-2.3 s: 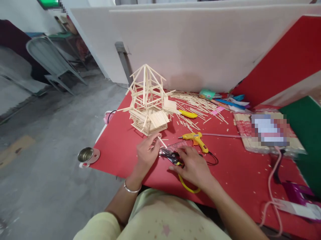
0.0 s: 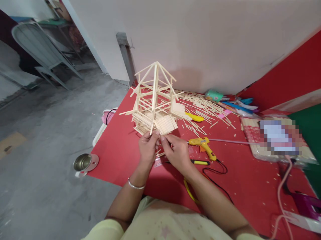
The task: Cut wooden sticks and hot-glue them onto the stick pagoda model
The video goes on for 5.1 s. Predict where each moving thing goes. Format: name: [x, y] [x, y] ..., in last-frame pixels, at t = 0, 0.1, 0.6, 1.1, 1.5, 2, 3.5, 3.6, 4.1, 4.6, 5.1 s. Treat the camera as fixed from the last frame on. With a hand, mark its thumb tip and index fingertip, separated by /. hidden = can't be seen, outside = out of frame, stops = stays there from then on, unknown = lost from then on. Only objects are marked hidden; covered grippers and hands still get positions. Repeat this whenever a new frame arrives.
black and yellow cutting pliers: [193, 162] [193, 162] [193, 162] [193, 162] [193, 162] hidden [223, 158] [224, 156] [222, 147] [221, 147] [225, 149]
short wooden stick: [159, 129] [159, 129] [159, 129] [159, 129] [159, 129] [176, 164] [200, 143] [204, 143] [208, 136] [209, 136] [214, 141]
left hand: [158, 131]/[158, 138] [159, 131]/[158, 137] [160, 131]/[158, 135] [160, 130]/[157, 137] [159, 130]/[158, 135] [175, 168]/[179, 161] [204, 144]/[202, 146] [210, 144]/[207, 146] [214, 137]/[215, 140] [213, 138]/[213, 148] [222, 145]/[215, 145]
right hand: [163, 138]/[160, 145] [162, 138]/[160, 145] [163, 140]/[160, 145] [163, 139]/[160, 144] [163, 139]/[159, 144] [181, 168]/[181, 174] [227, 175]/[225, 152] [227, 172]/[227, 147] [225, 160]/[225, 139] [224, 158]/[221, 141] [225, 160]/[220, 142]

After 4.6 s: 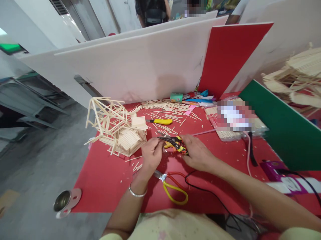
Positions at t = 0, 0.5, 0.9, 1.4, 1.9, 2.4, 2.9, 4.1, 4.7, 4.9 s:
black and yellow cutting pliers: [178, 144] [179, 146] [178, 148] [177, 149] [179, 151] [177, 152] [175, 129] stops
scissors with red and yellow handles: [169, 181] [169, 181] [169, 181] [169, 181] [169, 181] [169, 181] [169, 181] [173, 175] [173, 179] [174, 178]
short wooden stick: [159, 140] [161, 143] [160, 146] [159, 147] [155, 144] [155, 142] [155, 146] [130, 168] [143, 173] [145, 172]
left hand: [162, 140]/[165, 148] [165, 145]/[165, 146] [163, 149]/[164, 150] [160, 150]/[163, 153] [158, 144]/[160, 146] [159, 141]/[159, 149] [156, 147]/[157, 147] [131, 169]/[135, 166] [151, 169]/[155, 171] [153, 168]/[157, 169]
right hand: [183, 153]/[179, 139] [184, 155]/[176, 140] [185, 157]/[176, 145] [184, 158]/[176, 149] [186, 160]/[179, 150] [184, 167]/[178, 162] [179, 133]/[179, 128] [169, 192]/[166, 168] [166, 185]/[166, 163] [167, 186]/[168, 164]

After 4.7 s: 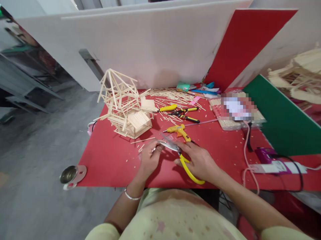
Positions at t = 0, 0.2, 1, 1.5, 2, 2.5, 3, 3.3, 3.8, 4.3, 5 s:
scissors with red and yellow handles: [181, 157] [183, 155] [171, 164] [169, 163] [170, 163] [164, 159] [165, 162] stops
yellow hot glue gun: [179, 131] [179, 131] [179, 131] [179, 131] [179, 131] [179, 131] [179, 130] [180, 130] [194, 115] [176, 106] [168, 110]
short wooden stick: [154, 149] [156, 148] [152, 153] [147, 154] [150, 153] [145, 147] [142, 139] [132, 131] [128, 126] [129, 124] [129, 123]
left hand: [163, 145]/[166, 148] [164, 145]/[168, 146] [154, 154]/[156, 157] [150, 153]/[151, 161] [152, 153]/[154, 159] [144, 145]/[145, 146] [146, 142]/[143, 142] [135, 135]/[135, 137] [131, 126]/[132, 131] stops
right hand: [176, 160]/[175, 143] [177, 161]/[176, 144] [165, 167]/[165, 162] [164, 168]/[163, 156] [164, 167]/[165, 162] [166, 162]/[164, 155] [182, 139]/[185, 133] [183, 136]/[184, 133] [185, 129]/[191, 125] [170, 117]/[178, 119] [166, 119]/[174, 122]

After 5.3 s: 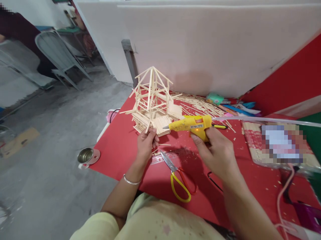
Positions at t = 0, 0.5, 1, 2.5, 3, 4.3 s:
yellow hot glue gun: [193, 125] [175, 116] [171, 115] [173, 119] [175, 122] [181, 123]
right hand: [195, 137]/[202, 142] [175, 124]/[184, 121] [176, 123]/[181, 117] [179, 127]/[183, 122] [179, 129]/[185, 127] [183, 132]/[190, 130]

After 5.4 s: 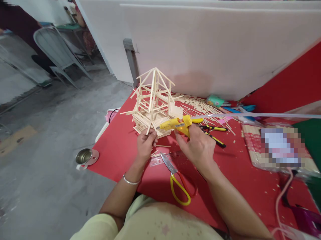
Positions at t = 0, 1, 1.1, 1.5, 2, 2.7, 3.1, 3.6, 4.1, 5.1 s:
yellow hot glue gun: [178, 125] [178, 122] [177, 122] [175, 120] [177, 121] [181, 123] [180, 123] [261, 162] [200, 154] [201, 157]
left hand: [157, 132]/[155, 135] [156, 133]/[155, 136] [156, 133]/[155, 136] [156, 132]/[155, 134] [154, 129]/[155, 138] [152, 128]/[150, 139] [152, 128]/[151, 139] [152, 128]/[152, 136] [152, 127]/[153, 135] [152, 130]/[153, 138]
right hand: [179, 132]/[187, 131] [179, 131]/[186, 130] [178, 131]/[186, 130] [176, 129]/[184, 124] [178, 130]/[186, 127] [180, 132]/[189, 127] [178, 132]/[188, 129] [252, 177]/[261, 173] [204, 160]/[203, 162] [188, 141]/[184, 138]

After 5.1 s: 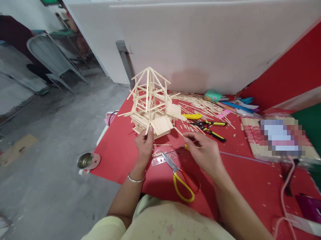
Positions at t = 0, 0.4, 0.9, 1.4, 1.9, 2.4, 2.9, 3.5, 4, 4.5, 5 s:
short wooden stick: [179, 132] [155, 141] [165, 148] [188, 155] [184, 143] [178, 133] [173, 123] [173, 122] [173, 122] [179, 134] [183, 145]
left hand: [151, 129]/[152, 137] [154, 143]/[155, 148] [167, 151]/[169, 151] [193, 164]/[189, 160] [189, 150]/[185, 146] [181, 138]/[180, 136] [176, 132]/[174, 134] [174, 127]/[173, 132] [172, 126]/[174, 131] [185, 138]/[184, 137] [187, 150]/[184, 145]
right hand: [187, 138]/[183, 136] [163, 151]/[159, 148] [178, 158]/[174, 155] [193, 160]/[186, 159] [190, 157]/[186, 154] [184, 142]/[180, 141] [178, 129]/[175, 131] [178, 127]/[175, 132] [178, 128]/[174, 131] [186, 143]/[182, 145] [196, 174]/[195, 169]

